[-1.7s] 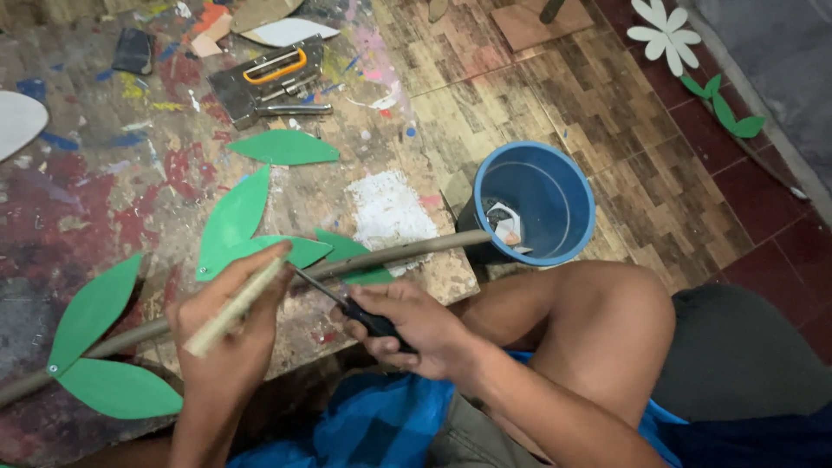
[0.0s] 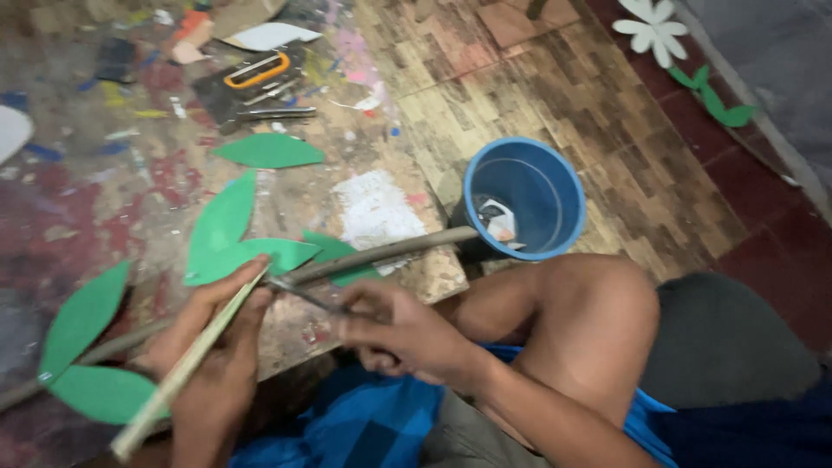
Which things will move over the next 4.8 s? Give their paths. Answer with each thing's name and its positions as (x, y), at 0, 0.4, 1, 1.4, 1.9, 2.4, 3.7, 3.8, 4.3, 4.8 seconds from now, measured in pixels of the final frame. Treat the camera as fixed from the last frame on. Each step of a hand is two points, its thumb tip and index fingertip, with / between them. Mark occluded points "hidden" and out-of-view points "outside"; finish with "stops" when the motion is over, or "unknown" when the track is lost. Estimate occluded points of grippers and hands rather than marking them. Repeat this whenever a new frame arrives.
black-handled screwdriver: (341, 315) (347, 317) (339, 315) (391, 270) (364, 265) (385, 264) (345, 357) (349, 347) (346, 333) (424, 244)
pair of green wooden leaves: (192, 361) (196, 359) (222, 361) (231, 278) (316, 325) (286, 293) (261, 281) (264, 276) (266, 281) (365, 156)
long branch with green leaves: (137, 338) (137, 338) (137, 338) (137, 338) (137, 338) (137, 338) (137, 338) (137, 338) (137, 338) (127, 360)
left hand: (264, 291)/(257, 267) (269, 289)/(267, 262) (283, 297)/(275, 266) (287, 305)/(275, 339) (348, 361)/(342, 359) (276, 291)/(290, 299) (240, 272)/(228, 253) (238, 270)/(228, 253) (240, 274)/(233, 257) (226, 332)/(233, 312)
right hand: (339, 308)/(338, 321) (350, 305)/(343, 326) (342, 319)/(338, 323) (357, 281)/(360, 282) (338, 290)/(347, 288) (359, 289)/(355, 275) (327, 346)/(322, 350) (327, 344)/(326, 347) (327, 335)/(329, 345) (402, 236)/(407, 231)

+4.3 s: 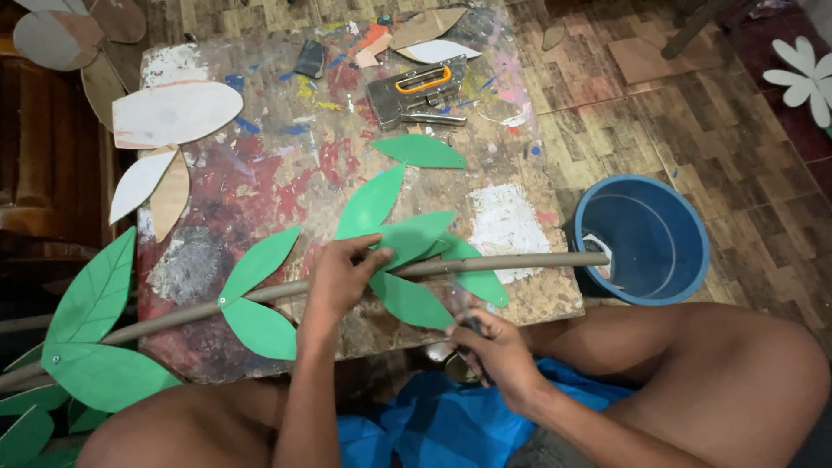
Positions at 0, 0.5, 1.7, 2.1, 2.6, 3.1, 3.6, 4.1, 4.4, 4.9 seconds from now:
black-handled screwdriver: (471, 328) (572, 260) (542, 299) (567, 305) (502, 312) (513, 309) stops
pair of green wooden leaves: (406, 264) (532, 168) (468, 234) (518, 221) (438, 257) (446, 256) (448, 258) stops
long branch with green leaves: (289, 289) (280, 305) (295, 285) (297, 286) stops
left hand: (390, 253)/(381, 237) (361, 301)/(368, 285) (374, 276)/(374, 259) (412, 271)/(404, 256) (390, 253)/(400, 256) (408, 255)/(412, 258) (419, 266)/(423, 233) (427, 275)/(422, 242) stops
right hand: (453, 325)/(453, 335) (551, 248)/(555, 245) (527, 294)/(524, 295) (552, 297)/(551, 290) (487, 315)/(482, 311) (500, 311)/(494, 315) stops

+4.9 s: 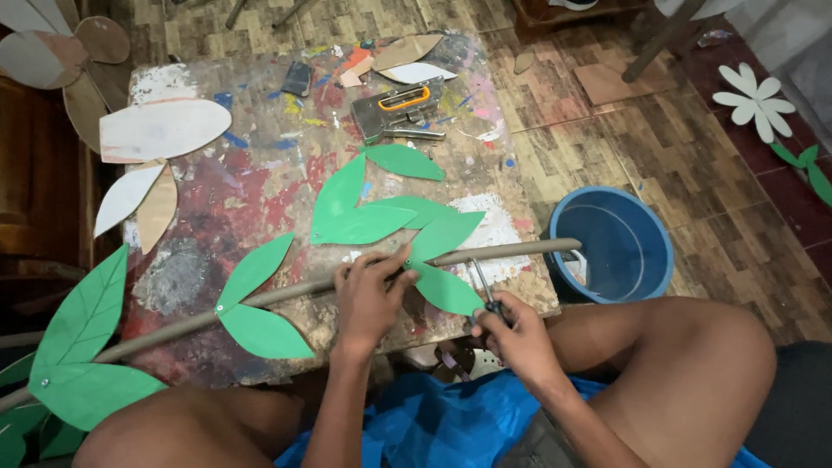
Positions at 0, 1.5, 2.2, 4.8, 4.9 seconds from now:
black-handled screwdriver: (493, 306) (492, 286) (491, 292) hidden hidden
pair of green wooden leaves: (438, 261) (424, 226) (424, 226) hidden hidden
left hand: (416, 274)/(408, 249) (357, 377)/(346, 381) (354, 377)/(346, 372) outside outside
right hand: (478, 308)/(480, 317) (475, 293)/(473, 285) (476, 300)/(472, 291) unknown

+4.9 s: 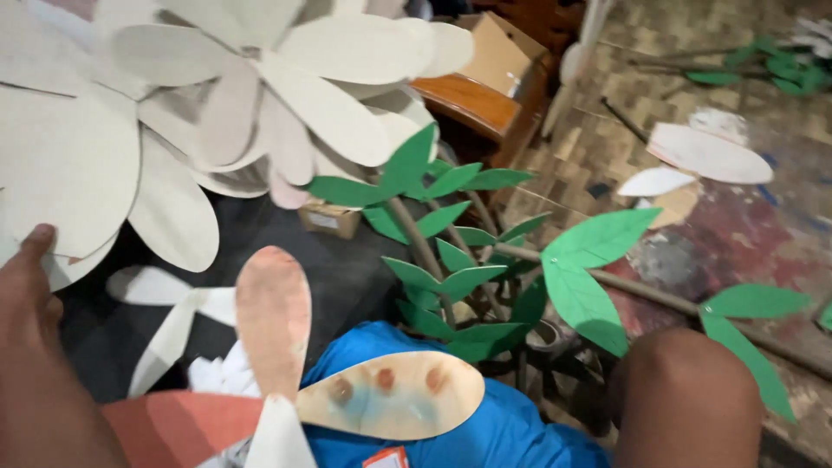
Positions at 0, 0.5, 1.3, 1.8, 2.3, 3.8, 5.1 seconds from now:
long branch with green leaves: (780, 347) (780, 347) (777, 346) outside (823, 322) hidden hidden
stack of large white wooden flowers: (91, 97) outside outside (588, 183) outside outside outside
left hand: (44, 224)/(42, 241) outside outside (498, 467)/(458, 415) outside outside outside

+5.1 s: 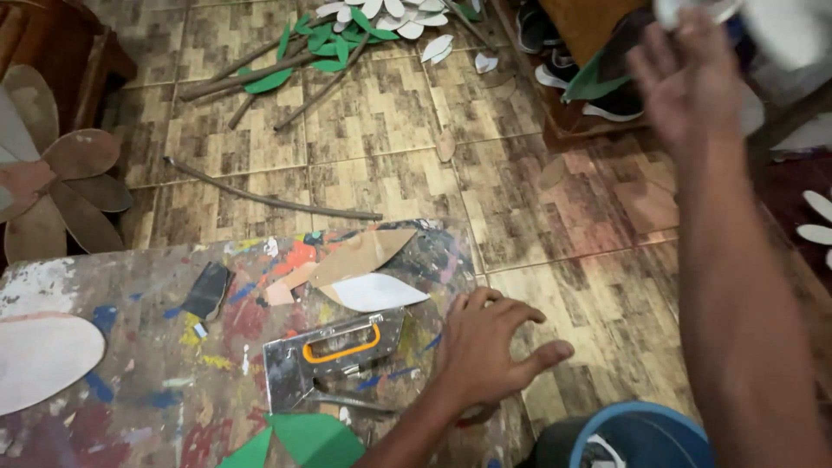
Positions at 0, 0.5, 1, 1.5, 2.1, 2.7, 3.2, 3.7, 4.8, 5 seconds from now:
stack of large white wooden flowers: (774, 23) outside outside outside hidden hidden hidden hidden hidden hidden
left hand: (567, 349)/(543, 324) (586, 383)/(540, 346) outside outside outside outside outside outside outside outside
right hand: (680, 29)/(688, 16) outside outside outside outside outside outside outside outside outside

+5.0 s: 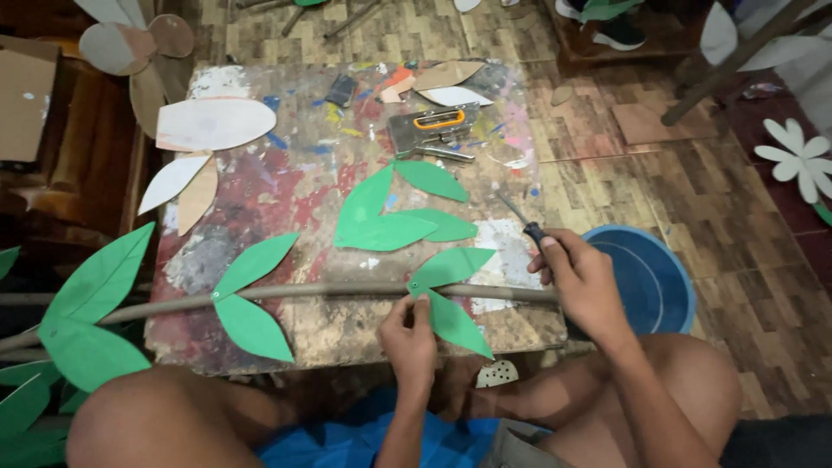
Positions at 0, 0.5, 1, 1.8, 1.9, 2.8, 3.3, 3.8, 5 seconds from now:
black-handled screwdriver: (533, 230) (527, 234) (518, 237) (544, 215) (540, 216) (540, 243) (536, 243) (537, 242) (683, 204)
right hand: (548, 239)/(531, 243) (541, 243)/(526, 246) (533, 246)/(518, 246) (555, 246)/(561, 221) (551, 247)/(558, 223) (557, 237)/(553, 238) (551, 238)/(549, 240) (555, 237)/(554, 235) (712, 193)/(711, 211)

